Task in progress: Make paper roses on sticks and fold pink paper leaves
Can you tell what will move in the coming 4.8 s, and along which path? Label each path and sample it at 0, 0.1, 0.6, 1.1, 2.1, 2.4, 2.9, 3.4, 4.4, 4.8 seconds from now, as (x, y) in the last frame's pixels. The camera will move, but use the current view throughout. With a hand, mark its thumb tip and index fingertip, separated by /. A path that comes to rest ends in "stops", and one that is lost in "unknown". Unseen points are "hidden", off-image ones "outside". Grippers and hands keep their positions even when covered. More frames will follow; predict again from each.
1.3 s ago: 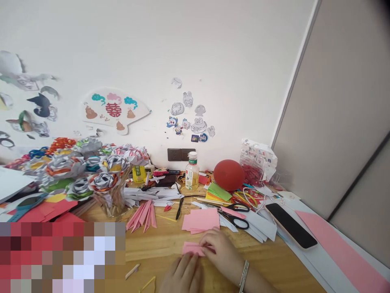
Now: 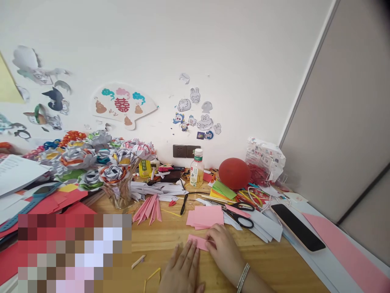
left hand: (200, 280)/(202, 250) (200, 280)/(202, 250) (199, 281)/(204, 249) (200, 282)/(204, 249) outside/(208, 255) (195, 286)/(204, 251) (185, 256)/(201, 240) (196, 259)/(202, 260) (194, 259)/(193, 263) (197, 258)/(194, 262)
right hand: (211, 241)/(205, 243) (211, 242)/(205, 243) (212, 241)/(205, 242) (206, 243)/(208, 239) (212, 251)/(215, 241) (215, 249)/(215, 241) (207, 249)/(201, 250) (212, 253)/(198, 257) (203, 259)/(206, 259) (206, 262)/(203, 266)

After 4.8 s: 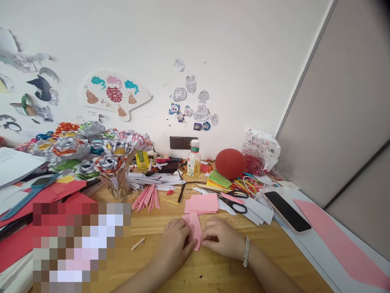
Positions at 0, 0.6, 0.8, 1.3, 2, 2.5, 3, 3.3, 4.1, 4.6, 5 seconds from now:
pink paper sheet: (194, 230) (194, 230) (193, 230) (193, 230) (200, 249) (197, 237) (195, 232) (195, 230) stops
left hand: (194, 240)/(191, 243) (193, 240)/(190, 241) (192, 240)/(188, 240) (180, 224)/(180, 214) (183, 244)/(190, 256) (195, 247)/(197, 259) (193, 243)/(193, 248) (191, 239)/(188, 242) (193, 234)/(189, 238) stops
right hand: (202, 244)/(198, 247) (211, 241)/(202, 242) (210, 246)/(204, 249) (205, 257)/(195, 260) (212, 237)/(209, 231) (211, 240)/(203, 238) (200, 245)/(200, 246) (198, 241)/(201, 238) (197, 240)/(199, 242) (201, 253)/(194, 253) unknown

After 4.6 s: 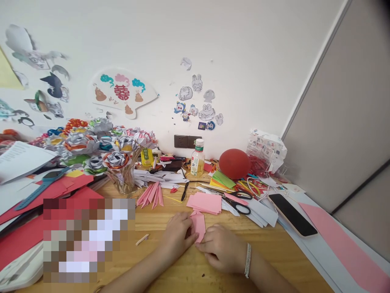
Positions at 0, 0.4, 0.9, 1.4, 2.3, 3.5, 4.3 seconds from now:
pink paper sheet: (199, 226) (198, 227) (196, 230) (200, 231) (199, 226) (199, 225) (203, 246)
left hand: (195, 234)/(191, 236) (195, 234)/(191, 235) (187, 220)/(190, 215) (191, 231)/(190, 234) (190, 223)/(190, 229) (184, 224)/(181, 226) (201, 268)/(201, 258)

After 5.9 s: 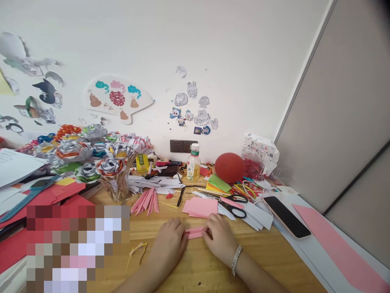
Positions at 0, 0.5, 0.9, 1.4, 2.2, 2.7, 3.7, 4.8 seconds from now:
pink paper sheet: (194, 233) (193, 233) (195, 233) (194, 233) (196, 226) (194, 228) (193, 236) (194, 245)
left hand: (183, 231)/(184, 235) (182, 230)/(182, 234) (182, 232)/(180, 234) (187, 236)/(186, 242) (196, 244)/(198, 230) (184, 252)/(188, 230) (180, 236)/(185, 243) (192, 239)/(184, 256)
right hand: (206, 229)/(205, 235) (195, 239)/(193, 241) (217, 237)/(203, 239) (200, 235)/(201, 237) (199, 227)/(198, 229) (206, 233)/(200, 228) (196, 238)/(197, 238) (193, 240)/(194, 245)

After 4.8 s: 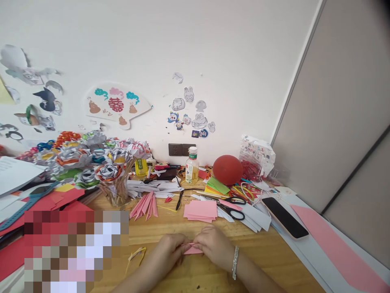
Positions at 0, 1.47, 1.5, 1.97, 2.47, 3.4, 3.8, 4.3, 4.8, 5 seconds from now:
pink paper sheet: (193, 248) (190, 238) (191, 238) (194, 241) hidden hidden hidden hidden hidden hidden
pink paper sheet: (202, 210) (202, 210) (202, 210) (202, 210) (201, 209) (189, 238) (193, 235) stops
left hand: (191, 242)/(183, 260) (186, 238)/(176, 247) (186, 237)/(176, 246) (185, 239)/(175, 252) unknown
right hand: (192, 243)/(193, 249) (194, 238)/(198, 249) (195, 237)/(198, 249) (201, 237)/(194, 235) (215, 219)/(206, 208) (203, 245)/(202, 250) (206, 243)/(194, 235) (200, 243)/(191, 240) stops

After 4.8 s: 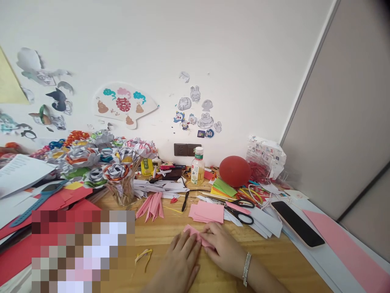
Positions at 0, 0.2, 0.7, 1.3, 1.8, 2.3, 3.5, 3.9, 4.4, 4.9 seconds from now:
pink paper sheet: (199, 236) (199, 236) (199, 234) (200, 234) (199, 235) (199, 236) hidden (199, 251) (197, 245) (198, 240)
left hand: (193, 263)/(203, 242) (193, 263)/(204, 241) (195, 263)/(204, 239) (196, 264)/(205, 239) (195, 263)/(205, 239) (196, 264)/(205, 241) (178, 232)/(179, 220) (199, 250)/(200, 251) (199, 258)/(197, 267) (195, 254)/(198, 264)

